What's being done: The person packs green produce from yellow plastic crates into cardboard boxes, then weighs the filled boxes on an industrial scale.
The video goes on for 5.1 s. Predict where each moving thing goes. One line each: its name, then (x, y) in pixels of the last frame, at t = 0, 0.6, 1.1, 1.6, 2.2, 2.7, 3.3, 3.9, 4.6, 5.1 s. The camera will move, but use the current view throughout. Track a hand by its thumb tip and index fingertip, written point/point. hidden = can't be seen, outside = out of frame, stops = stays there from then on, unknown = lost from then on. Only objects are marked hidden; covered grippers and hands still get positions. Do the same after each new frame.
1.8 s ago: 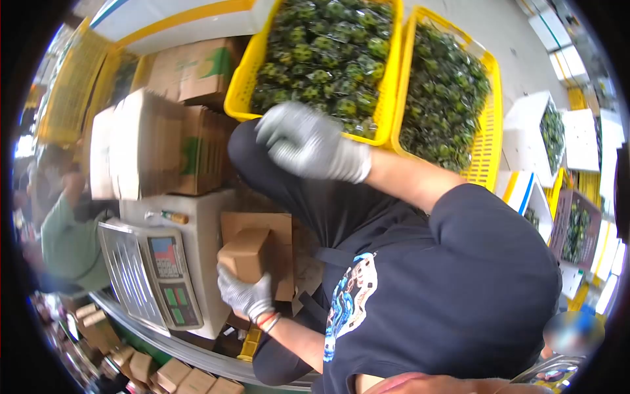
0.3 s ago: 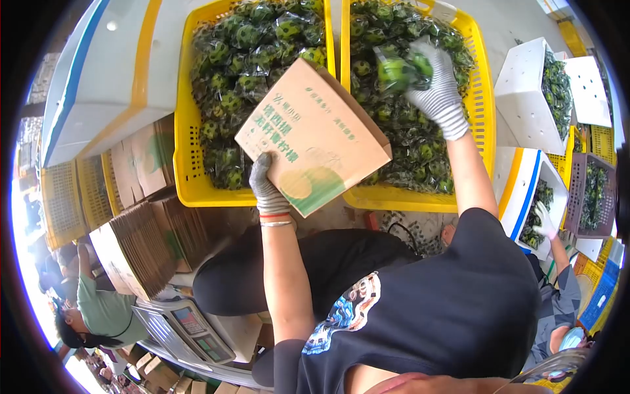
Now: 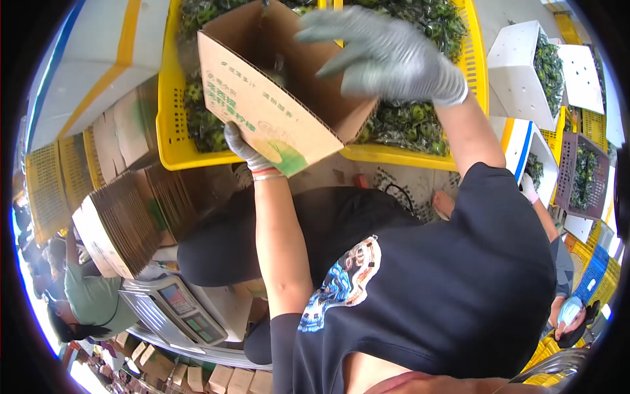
printed cardboard box: (281, 87) (201, 134) (150, 241) (253, 301) (259, 375) (256, 381) (237, 369) (241, 391) (170, 311) (166, 127)
plastic-wrapped limes: (276, 75) hidden hidden (246, 307) hidden hidden hidden hidden (170, 313) (163, 127)
left hand: (229, 125)/(244, 95) (179, 183)/(181, 147) (162, 262)/(148, 236) (258, 325)/(262, 323) (264, 379)/(261, 372) (266, 382)/(261, 373) (259, 375)/(250, 364) (242, 377)/(228, 363) (191, 329)/(177, 302) (154, 182)/(156, 137)
right hand: (346, 87)/(316, 33) (363, 169)/(361, 159) (271, 169)/(257, 151) (288, 174)/(279, 165) (273, 303)/(274, 295) (317, 265)/(326, 246) (311, 276)/(316, 252) (285, 299)/(282, 286) (274, 145)/(271, 139) (277, 149)/(264, 129)

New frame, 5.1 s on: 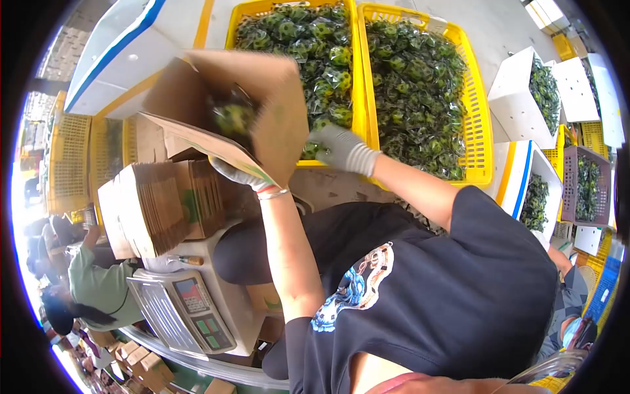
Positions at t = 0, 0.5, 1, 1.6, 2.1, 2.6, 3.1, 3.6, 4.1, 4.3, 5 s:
printed cardboard box: (234, 116) (307, 130) (316, 120) (315, 117) (301, 120) (320, 117) (267, 133) (214, 329) (242, 349) (234, 345) (229, 350)
plastic-wrapped limes: hidden hidden (374, 51) (316, 95) (304, 107) hidden hidden hidden hidden hidden hidden
plastic-wrapped limes: hidden hidden hidden hidden (377, 67) (394, 59) (264, 122) (207, 330) (219, 363) (217, 359) (188, 372)
plastic-wrapped lime: hidden hidden hidden hidden hidden hidden hidden (304, 103) outside (238, 379) outside
left hand: (214, 159)/(222, 124) (266, 156)/(277, 137) (277, 139)/(286, 123) (275, 140)/(287, 122) (259, 147)/(271, 128) (278, 139)/(285, 121) (235, 174)/(245, 145) (235, 357)/(215, 342) (270, 367)/(249, 362) (266, 362)/(246, 356) (258, 361)/(249, 359)
right hand: (320, 155)/(309, 139) (378, 52)/(373, 25) (374, 62)/(373, 43) (385, 56)/(376, 29) (368, 76)/(370, 59) (396, 53)/(383, 55) (386, 100)/(387, 91) (295, 108)/(296, 99) (258, 390)/(246, 392) (261, 382)/(243, 377) (217, 366)/(211, 357)

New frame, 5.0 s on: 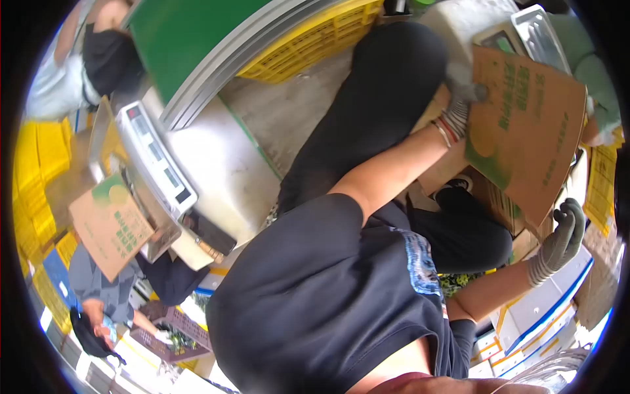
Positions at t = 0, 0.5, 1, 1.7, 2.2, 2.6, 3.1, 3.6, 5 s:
printed cardboard box: (522, 128) (591, 125) (582, 96) (581, 96) (577, 85) (577, 89) (577, 89) (577, 89) (582, 90)
plastic-wrapped limes: (580, 107) (610, 127) (586, 88) (586, 84) (587, 76) (594, 82) (594, 82) (594, 82) (595, 95)
plastic-wrapped lime: (582, 163) (610, 176) (590, 123) (594, 120) (591, 106) (594, 199) (439, 135) (435, 141) (435, 141)
right hand: (557, 208)/(555, 200) (556, 146)/(565, 138) (568, 127)/(581, 124) (595, 116)/(594, 109) (594, 100)/(590, 104) (601, 218)/(604, 190) (434, 133)/(455, 133) (596, 89)/(595, 81) (591, 119)/(599, 114)

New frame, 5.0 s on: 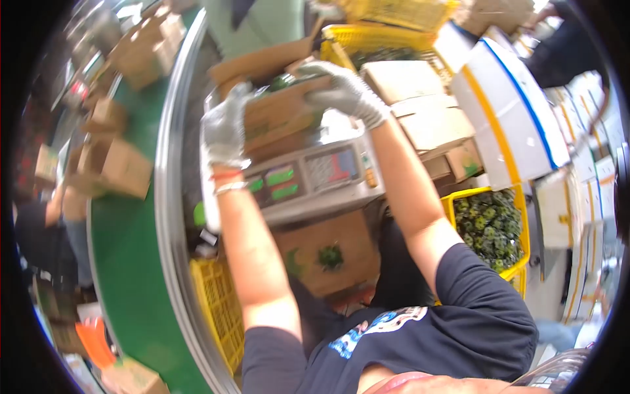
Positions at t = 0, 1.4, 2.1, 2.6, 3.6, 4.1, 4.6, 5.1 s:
printed cardboard box: (276, 97) (107, 221) (110, 214) stops
printed cardboard box: (327, 254) (327, 254) (327, 254) (325, 256) (325, 273) (308, 261) (330, 266) (345, 269)
left hand: (241, 90)/(250, 94) (126, 225)/(94, 231) (306, 269)/(292, 266) (295, 270)/(286, 271) (271, 305)/(267, 280) (268, 285)/(261, 272) (284, 275)/(285, 268) (299, 292)/(293, 275)
right hand: (307, 99)/(299, 74) (229, 281)/(215, 260) (357, 250)/(361, 237) (360, 250)/(370, 240) (385, 251)/(373, 244) (384, 263)/(373, 243) (375, 256)/(376, 233) (379, 255)/(384, 231)

